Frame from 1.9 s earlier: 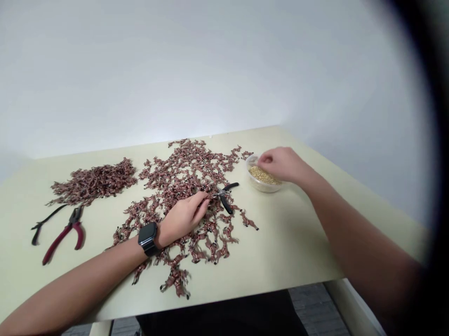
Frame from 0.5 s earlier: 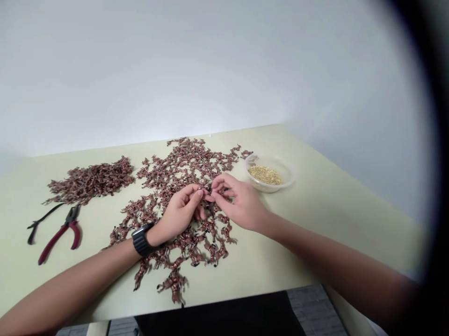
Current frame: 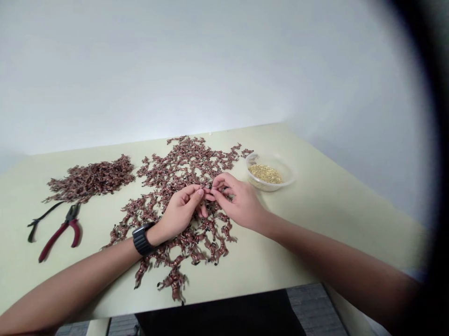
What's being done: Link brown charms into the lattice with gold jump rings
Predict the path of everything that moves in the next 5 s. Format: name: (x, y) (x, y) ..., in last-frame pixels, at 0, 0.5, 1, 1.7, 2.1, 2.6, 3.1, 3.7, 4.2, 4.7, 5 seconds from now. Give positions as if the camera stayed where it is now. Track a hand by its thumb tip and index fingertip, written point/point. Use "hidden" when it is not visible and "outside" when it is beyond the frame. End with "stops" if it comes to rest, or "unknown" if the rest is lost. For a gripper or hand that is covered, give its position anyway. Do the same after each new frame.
left hand: (205, 191)/(211, 194) (205, 191)/(212, 192) (206, 193)/(211, 194) (209, 200)/(215, 194) (210, 201)/(215, 192) (209, 205)/(212, 190) (210, 204)/(212, 187) (210, 205)/(212, 189) stops
right hand: (216, 192)/(215, 189) (217, 191)/(215, 187) (217, 192)/(216, 195) (212, 195)/(210, 197) (212, 194)/(210, 196) (211, 194)/(212, 197) (214, 193)/(211, 196) (215, 197)/(215, 201) stops

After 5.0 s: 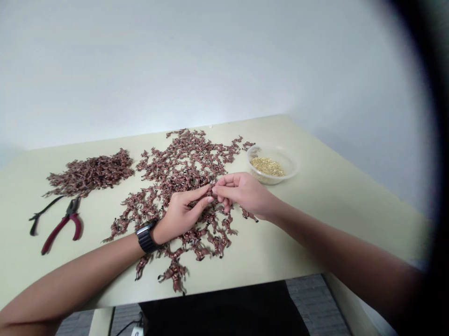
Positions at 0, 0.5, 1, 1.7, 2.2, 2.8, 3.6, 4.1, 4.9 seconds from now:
right hand: (213, 192)/(217, 196) (214, 186)/(218, 191) (215, 191)/(215, 194) (215, 192)/(215, 197) (210, 190)/(214, 194) (212, 189)/(214, 193) (216, 194)/(215, 196) (217, 190)/(213, 193) (218, 185)/(214, 184)

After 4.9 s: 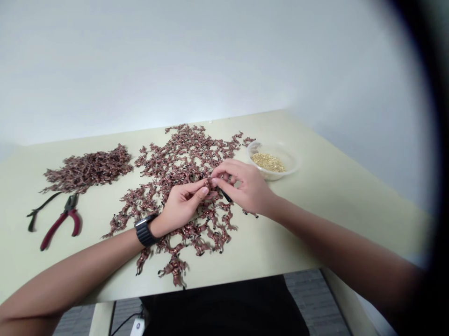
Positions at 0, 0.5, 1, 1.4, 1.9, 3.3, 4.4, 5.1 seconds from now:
left hand: (208, 192)/(214, 180) (214, 199)/(219, 197) (215, 201)/(221, 197) (216, 200)/(219, 189) (209, 188)/(216, 183) (209, 188)/(216, 182) (208, 189)/(214, 180) (209, 193)/(210, 178)
right hand: (218, 181)/(214, 180) (221, 188)/(213, 194) (224, 188)/(221, 195) (222, 173)/(224, 178) (219, 180)/(218, 183) (216, 181)/(216, 184) (216, 183)/(215, 189) (211, 182)/(213, 188)

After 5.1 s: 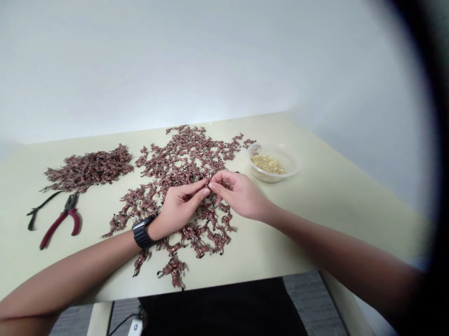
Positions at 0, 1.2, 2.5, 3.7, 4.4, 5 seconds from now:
black-handled pliers: hidden hidden (223, 187) (211, 179) stops
small brown charm: (208, 186) (207, 185) (206, 182) (202, 179) stops
left hand: (208, 194)/(210, 180) (208, 193)/(212, 182) (204, 183)/(209, 178) (202, 180)/(205, 181) stops
right hand: (211, 184)/(213, 190) (212, 184)/(213, 188) (220, 182)/(230, 186) (227, 168)/(221, 171) (204, 196)/(215, 183) (210, 200)/(212, 174)

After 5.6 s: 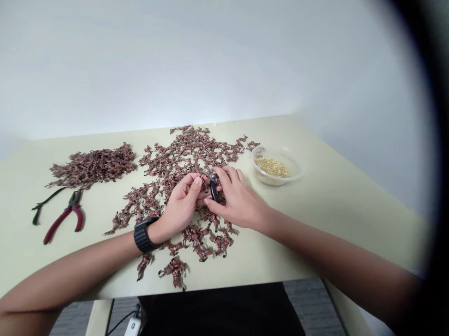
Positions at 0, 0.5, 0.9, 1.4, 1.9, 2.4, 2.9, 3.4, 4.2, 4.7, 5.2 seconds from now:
black-handled pliers: (214, 182) (217, 178) (223, 174) (221, 179) (220, 182) (219, 182) (219, 183) (219, 183) (219, 183) (218, 184) (217, 187)
left hand: (202, 178)/(207, 182) (199, 176)/(200, 178) (199, 176)/(198, 176) (197, 178)/(200, 182) (194, 177)/(199, 183) (194, 178)/(198, 186) (195, 178)/(198, 186) (196, 177)/(198, 186) (197, 178)/(197, 188) (199, 182)/(197, 186) (199, 190)/(201, 184)
right hand: (209, 199)/(212, 172) (216, 188)/(217, 173) (221, 181)/(222, 174) (222, 187)/(220, 174) (222, 189)/(220, 174) (223, 191)/(220, 177) (222, 190)/(220, 178) (222, 191)/(220, 179) (223, 191)/(220, 179) (220, 191)/(221, 189) (222, 188)/(222, 200)

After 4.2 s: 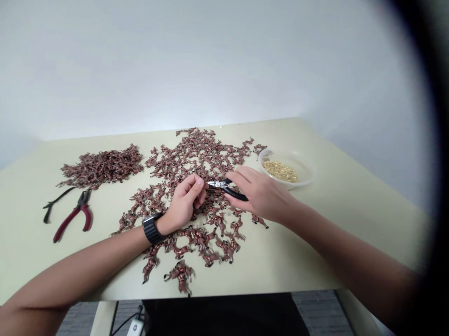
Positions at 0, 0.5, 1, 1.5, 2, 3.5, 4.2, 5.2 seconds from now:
small brown charm: (204, 183) (204, 184) (205, 186) (205, 178) (204, 182) (202, 170) (204, 175) (204, 175)
left hand: (203, 180)/(203, 190) (205, 184)/(203, 188) (205, 193)/(207, 187) (203, 182)/(204, 183) (201, 181)/(205, 187) (200, 175)/(203, 178) (204, 176)/(209, 182) (202, 175)/(208, 179)
right hand: (230, 194)/(227, 182) (226, 195)/(228, 192) (229, 191)/(228, 204) (230, 192)/(228, 177) (230, 195)/(227, 181) stops

